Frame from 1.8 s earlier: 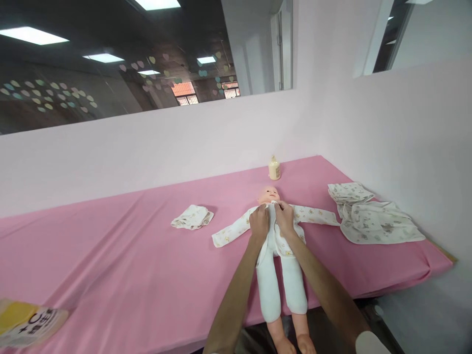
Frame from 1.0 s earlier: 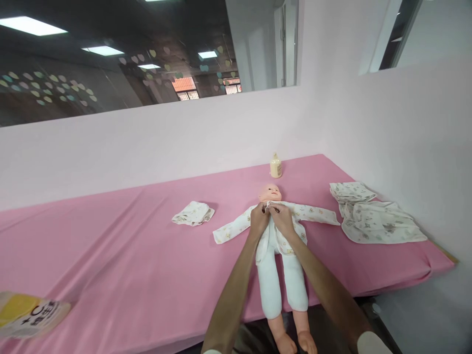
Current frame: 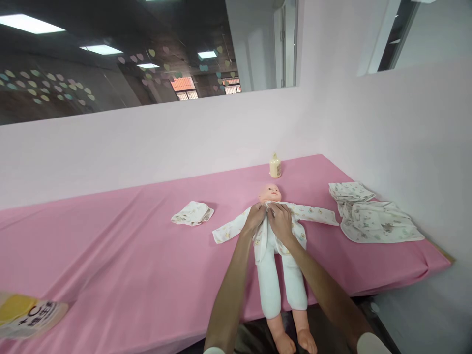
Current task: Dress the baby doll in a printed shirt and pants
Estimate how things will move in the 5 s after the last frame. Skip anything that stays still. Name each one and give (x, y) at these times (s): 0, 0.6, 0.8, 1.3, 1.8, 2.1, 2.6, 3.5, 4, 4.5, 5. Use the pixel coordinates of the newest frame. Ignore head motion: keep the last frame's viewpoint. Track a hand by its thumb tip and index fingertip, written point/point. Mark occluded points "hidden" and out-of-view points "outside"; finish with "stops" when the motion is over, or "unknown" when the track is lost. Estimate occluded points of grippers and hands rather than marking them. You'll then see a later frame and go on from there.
left hand: (266, 206)/(267, 210) (265, 216)/(266, 220) (263, 218)/(264, 221) (260, 219)/(262, 218) (257, 218)/(260, 220) (265, 218)/(268, 219) (270, 220)/(273, 222) (272, 217)/(275, 220) (271, 216)/(274, 220) (267, 239)/(273, 237) (267, 235)/(271, 230)
right hand: (270, 210)/(266, 207) (279, 217)/(274, 217) (281, 217)/(277, 218) (282, 217)/(278, 217) (283, 218)/(279, 217) (282, 217)/(278, 216) (277, 218)/(272, 218) (276, 221)/(268, 220) (277, 224)/(273, 217) (288, 233)/(282, 232) (285, 234)/(281, 234)

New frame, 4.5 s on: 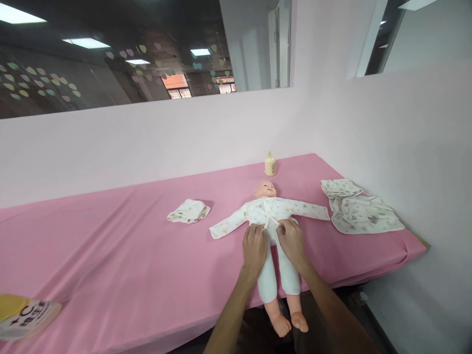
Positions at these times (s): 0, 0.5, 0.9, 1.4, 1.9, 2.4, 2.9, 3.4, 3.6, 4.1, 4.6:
left hand: (262, 233)/(268, 231) (262, 229)/(266, 225) (267, 229)/(270, 230) (268, 230)/(271, 226) (268, 231)/(272, 226) (269, 229)/(272, 232) (269, 228)/(272, 231) (267, 227)/(273, 232) (268, 224)/(268, 234) (268, 223)/(267, 231) (264, 237)/(264, 234)
right hand: (282, 227)/(277, 226) (280, 227)/(275, 228) (276, 224)/(273, 227) (274, 227)/(270, 228) (274, 227)/(271, 225) (273, 228)/(271, 227) (272, 226)/(271, 227) (273, 228)/(270, 230) (272, 228)/(271, 232) (273, 229)/(270, 236) (277, 240)/(276, 233)

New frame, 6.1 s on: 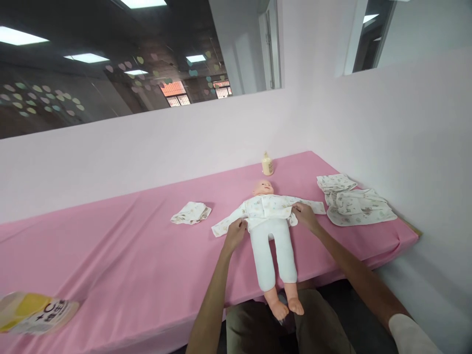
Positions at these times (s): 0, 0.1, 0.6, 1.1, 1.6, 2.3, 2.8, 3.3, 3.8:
white printed baby pants: (191, 213) (191, 213) (191, 213) (191, 213) (191, 213) (188, 211) (204, 207) (257, 261) (226, 266)
left hand: (245, 221)/(245, 230) (246, 214)/(243, 224) (242, 219)/(245, 219) (245, 227)/(247, 228) (242, 221)/(249, 214) (200, 212)/(202, 212) (191, 176)/(190, 186) (232, 222)/(226, 220) (223, 205)/(222, 195)
right hand: (292, 208)/(290, 212) (289, 201)/(288, 205) (289, 222)/(289, 216) (287, 211)/(284, 210) (289, 207)/(286, 204) (291, 208)/(291, 203) (246, 222)/(248, 200) (264, 191)/(266, 198) (251, 249)/(231, 229)

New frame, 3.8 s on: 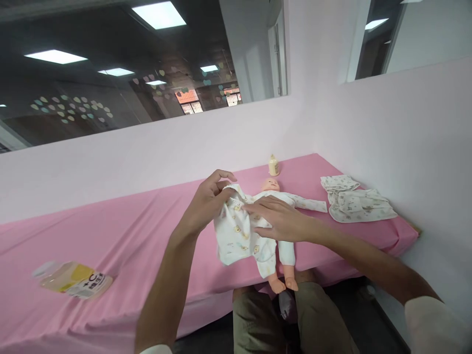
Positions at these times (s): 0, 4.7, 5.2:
white printed baby pants: (240, 228) (295, 243) (296, 260)
left hand: (236, 192)/(235, 184) (274, 242)/(282, 230) (297, 278)/(305, 251)

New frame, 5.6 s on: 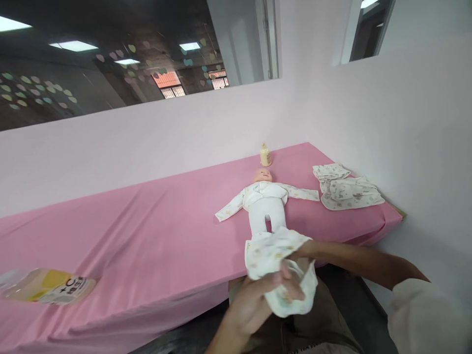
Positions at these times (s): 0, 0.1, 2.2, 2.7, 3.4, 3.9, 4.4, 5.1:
white printed baby pants: (280, 265) (263, 274) (261, 311) (254, 315) (257, 284) (256, 278) (255, 275) (264, 264)
left hand: (280, 276)/(289, 282) (250, 274)/(258, 280) (245, 294)/(250, 280) (227, 307)/(241, 289) (248, 277)/(252, 259) (262, 275)/(257, 259) (267, 275)/(259, 261) (256, 263)/(248, 257)

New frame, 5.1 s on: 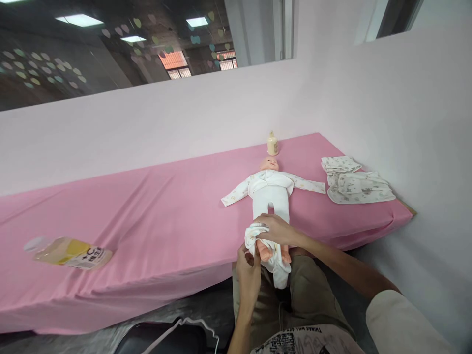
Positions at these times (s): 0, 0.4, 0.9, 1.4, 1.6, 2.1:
white printed baby pants: (265, 250) (265, 248) (267, 245) (279, 275) (282, 273) (275, 246)
left hand: (258, 248)/(250, 242) (256, 239)/(250, 235) (262, 236)/(257, 229) (270, 235)/(270, 238) (272, 230)/(269, 235) (261, 212)/(260, 213)
right hand: (257, 235)/(253, 230) (258, 232)/(256, 223) (289, 254)/(291, 255) (278, 277)/(276, 283) (287, 281)/(291, 293) (293, 242)/(287, 235)

